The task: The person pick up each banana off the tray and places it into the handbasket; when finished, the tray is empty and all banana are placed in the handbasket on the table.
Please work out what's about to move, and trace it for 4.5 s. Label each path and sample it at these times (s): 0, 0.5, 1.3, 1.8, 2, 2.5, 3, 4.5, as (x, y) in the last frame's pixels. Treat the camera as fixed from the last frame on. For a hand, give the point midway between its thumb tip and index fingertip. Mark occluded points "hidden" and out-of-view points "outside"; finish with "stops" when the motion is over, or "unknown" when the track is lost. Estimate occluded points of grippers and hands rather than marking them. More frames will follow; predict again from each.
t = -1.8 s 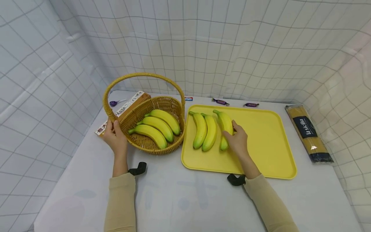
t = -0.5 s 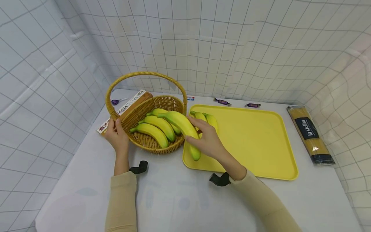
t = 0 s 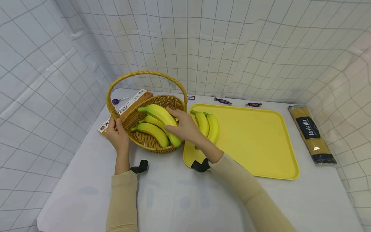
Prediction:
yellow-green banana: (165, 119) (157, 119) (149, 128) stops
right hand: (160, 116) (152, 117) (144, 126) (144, 124) (145, 123) (155, 120) (178, 120) (212, 122)

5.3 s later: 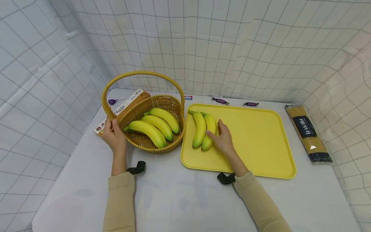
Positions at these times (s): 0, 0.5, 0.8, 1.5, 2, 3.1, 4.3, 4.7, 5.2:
yellow-green banana: (211, 130) (211, 130) (211, 129) (215, 129) (217, 124) (175, 123) (157, 118) (157, 119) (157, 123)
right hand: (208, 125) (206, 126) (206, 127) (212, 126) (214, 123) (171, 120) (153, 116) stops

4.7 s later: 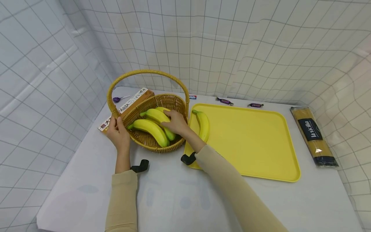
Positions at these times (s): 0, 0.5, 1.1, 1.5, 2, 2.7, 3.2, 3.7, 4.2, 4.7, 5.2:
right hand: (157, 116) (156, 117) (157, 114) (160, 115) (180, 116) (203, 114) (204, 116) (202, 120) (200, 122) (198, 124) (198, 124)

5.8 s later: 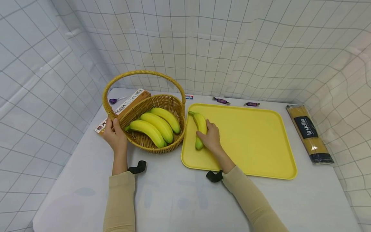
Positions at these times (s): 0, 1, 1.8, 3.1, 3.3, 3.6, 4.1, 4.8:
yellow-green banana: (202, 128) (208, 122) (194, 121) (162, 108) (162, 108) (162, 108) (161, 111) (161, 114)
right hand: (197, 125) (204, 121) (189, 118) (157, 106) (157, 106) (157, 106) (157, 108) (158, 110)

